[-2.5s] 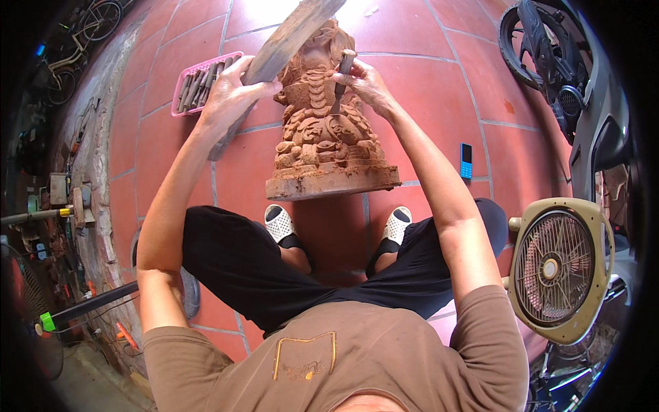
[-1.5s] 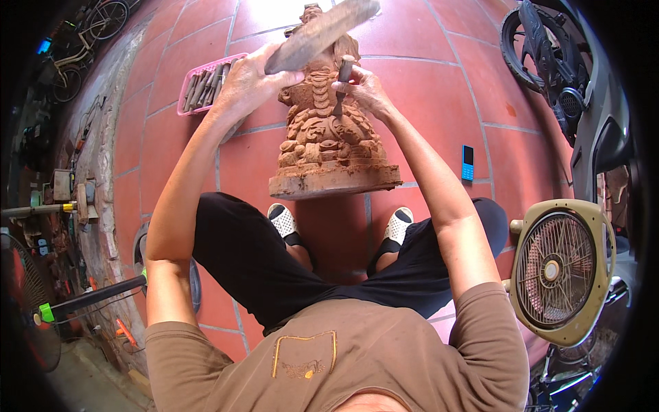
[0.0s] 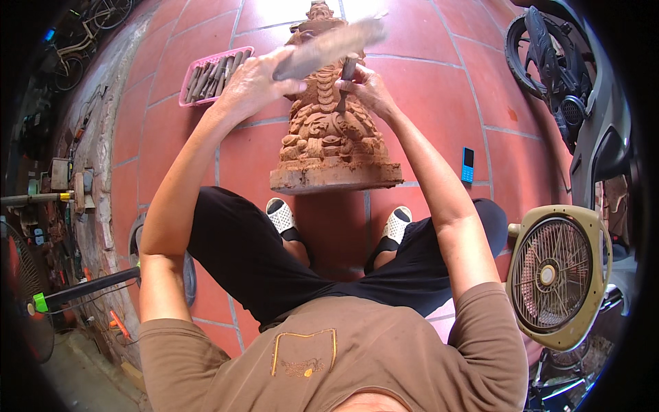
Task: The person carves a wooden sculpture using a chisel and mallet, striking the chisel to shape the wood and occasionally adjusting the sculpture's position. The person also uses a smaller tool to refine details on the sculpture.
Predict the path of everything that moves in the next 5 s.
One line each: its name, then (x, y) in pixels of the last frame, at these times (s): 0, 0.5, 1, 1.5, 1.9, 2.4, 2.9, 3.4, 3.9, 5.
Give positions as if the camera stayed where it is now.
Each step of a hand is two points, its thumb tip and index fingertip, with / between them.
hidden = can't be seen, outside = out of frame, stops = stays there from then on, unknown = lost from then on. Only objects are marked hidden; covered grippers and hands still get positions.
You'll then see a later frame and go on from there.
flat wooden mallet: (295, 64) (291, 54) (298, 47) (299, 52) (300, 52) (290, 46) (286, 54) (297, 57) (299, 55) (289, 64)
wood-handled chisel: (346, 80) (348, 65) (349, 67) (345, 69) (345, 71) (350, 71) (353, 66) (353, 67) (356, 69) (351, 80)
left hand: (304, 85)/(295, 48) (302, 73)/(290, 43) (309, 67)/(296, 34) (299, 67)/(289, 39) (307, 66)/(295, 39) (302, 64)/(291, 39) (294, 72)/(281, 44) (304, 75)/(292, 47) (306, 74)/(295, 45) (297, 83)/(287, 53)
right hand: (337, 83)/(340, 80) (339, 66)/(340, 62) (342, 65)/(343, 62) (337, 69)/(337, 65) (336, 70)/(336, 66) (340, 75)/(339, 72) (344, 68)/(343, 66) (343, 71)/(341, 68) (346, 71)/(344, 70) (343, 82)/(343, 78)

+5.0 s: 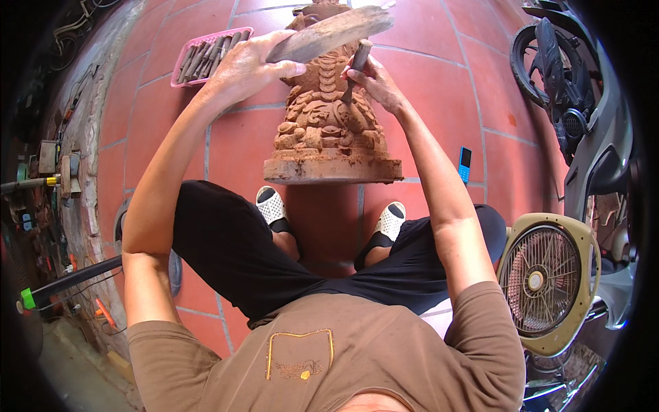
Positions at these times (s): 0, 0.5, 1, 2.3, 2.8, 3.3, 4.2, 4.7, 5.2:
flat wooden mallet: (295, 46) (303, 30) (315, 51) (247, 59) (236, 70) (234, 68) (215, 90) (195, 99) (209, 102)
wood-handled chisel: (355, 69) (358, 67) (354, 70) (320, 70) (311, 68) (311, 67) (316, 100) (341, 78) (377, 121)
left hand: (301, 67)/(293, 34) (317, 50)/(310, 15) (312, 73)/(309, 42) (279, 60)/(277, 33) (243, 86)/(234, 57) (244, 83)/(242, 63) (224, 97)/(225, 77) (208, 73)/(221, 64) (227, 74)/(235, 54)
right hand: (347, 70)/(347, 66) (349, 70)/(347, 66) (346, 71)/(344, 66) (307, 75)/(313, 69) (296, 72)/(308, 64) (297, 73)/(307, 69) (311, 107)/(308, 95) (327, 90)/(326, 83) (368, 131)/(368, 129)

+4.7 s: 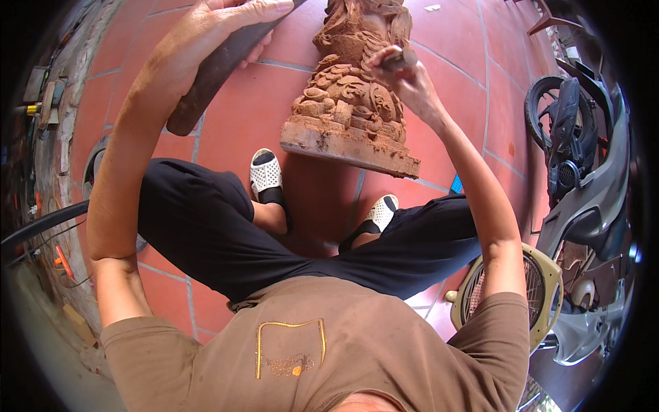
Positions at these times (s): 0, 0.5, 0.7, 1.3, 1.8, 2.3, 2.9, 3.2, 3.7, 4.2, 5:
flat wooden mallet: (250, 29) (264, 39) (284, 41) (308, 41) (320, 40) (304, 42) (277, 26) (311, 36) (336, 38) (310, 43) (377, 99)
wood-handled chisel: (391, 64) (412, 117) (400, 81) (402, 93) (423, 120) (410, 129) (405, 116) (414, 127) (431, 118) (447, 132) (393, 122)
left hand: (288, 4)/(294, 1) (309, 14)/outside (337, 18)/(336, 4) (361, 23)/(357, 11) (374, 26)/(370, 16) (353, 27)/(351, 15) outside (360, 17)/(360, 9) (388, 28)/(380, 22) (362, 24)/(361, 19) (359, 153)/(358, 72)
right hand: (372, 71)/(374, 63) (399, 124)/(402, 122) (385, 86)/(387, 81) (391, 97)/(391, 93) (403, 126)/(409, 117) (400, 147)/(404, 138) (388, 130)/(390, 120) (403, 138)/(404, 133) (411, 130)/(412, 124) (436, 143)/(436, 133) (382, 143)/(381, 128)

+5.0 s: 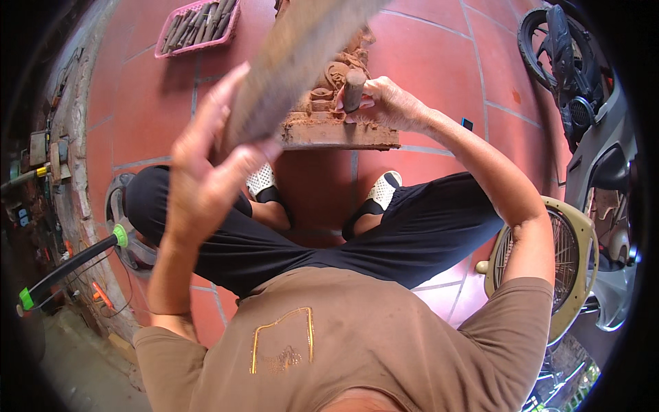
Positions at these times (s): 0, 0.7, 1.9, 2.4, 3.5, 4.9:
flat wooden mallet: (272, 82) (306, 93) (335, 88) (308, 81) (348, 113) (318, 110)
wood-handled chisel: (352, 95) (348, 103) (364, 101) (394, 76) hidden hidden
left hand: (267, 142)/(248, 66) (295, 159)/(271, 101) (319, 160)/(293, 101) (301, 153)/(272, 101) (315, 170)/(308, 112) (294, 170)/(275, 113)
right hand: (347, 119)/(342, 104) (350, 123)/(341, 109) (361, 123)/(355, 108) (381, 97)/(377, 86) (371, 124)/(366, 111) (344, 121)/(336, 108)

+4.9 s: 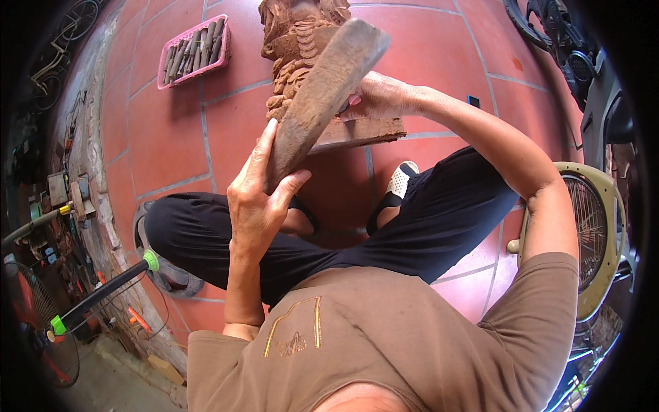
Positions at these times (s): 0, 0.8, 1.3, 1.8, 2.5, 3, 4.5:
flat wooden mallet: (312, 111) (265, 99) (282, 104) (258, 103) (256, 109) (260, 111) (239, 112)
wood-handled chisel: hidden (338, 76) (334, 91) (340, 72) (311, 92) (313, 99) (312, 72)
left hand: (300, 171)/(272, 121) (279, 168)/(241, 127) (294, 169)/(252, 126) (274, 163)/(237, 127) (275, 171)/(229, 131) (274, 170)/(233, 130) (256, 167)/(222, 138)
right hand: (345, 118)/(334, 107) (339, 99)/(336, 88) (338, 111)/(331, 102) (341, 93)/(340, 82) (314, 115)/(310, 103) (314, 119)/(315, 106) (309, 96)/(308, 88)

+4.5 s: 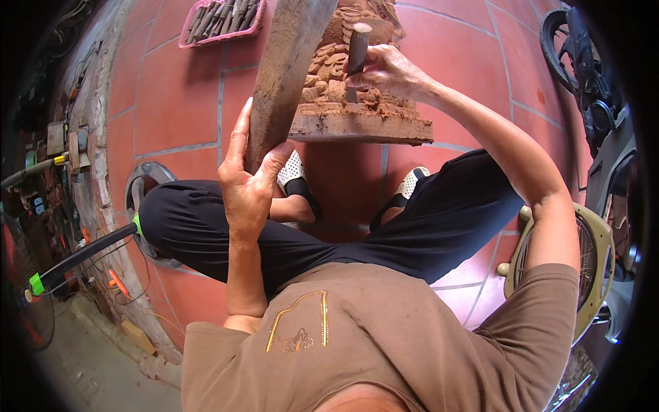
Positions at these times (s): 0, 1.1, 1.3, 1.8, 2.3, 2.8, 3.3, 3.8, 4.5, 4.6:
flat wooden mallet: (280, 82) (227, 74) (235, 55) (269, 69) (249, 57) (251, 68) (238, 62) (243, 66) (216, 67) (211, 65)
wood-handled chisel: (356, 60) (338, 68) (333, 79) (331, 82) (331, 70) (317, 78) (314, 77) (310, 78) (302, 79) (303, 79)
left hand: (288, 144)/(254, 107) (231, 89)/(237, 58) (250, 75)/(245, 34) (274, 102)/(273, 44) (263, 83)/(257, 31) (253, 88)/(251, 39) (248, 87)/(242, 40) (249, 90)/(245, 46) (231, 88)/(227, 42) (229, 87)/(226, 40)
right hand: (348, 83)/(348, 76) (333, 94)/(326, 82) (329, 104)/(317, 88) (328, 102)/(320, 91) (325, 95)/(321, 83) (313, 97)/(312, 86) (313, 100)/(310, 88) (308, 99)/(307, 87) (303, 103)/(302, 92) (303, 104)/(302, 92)

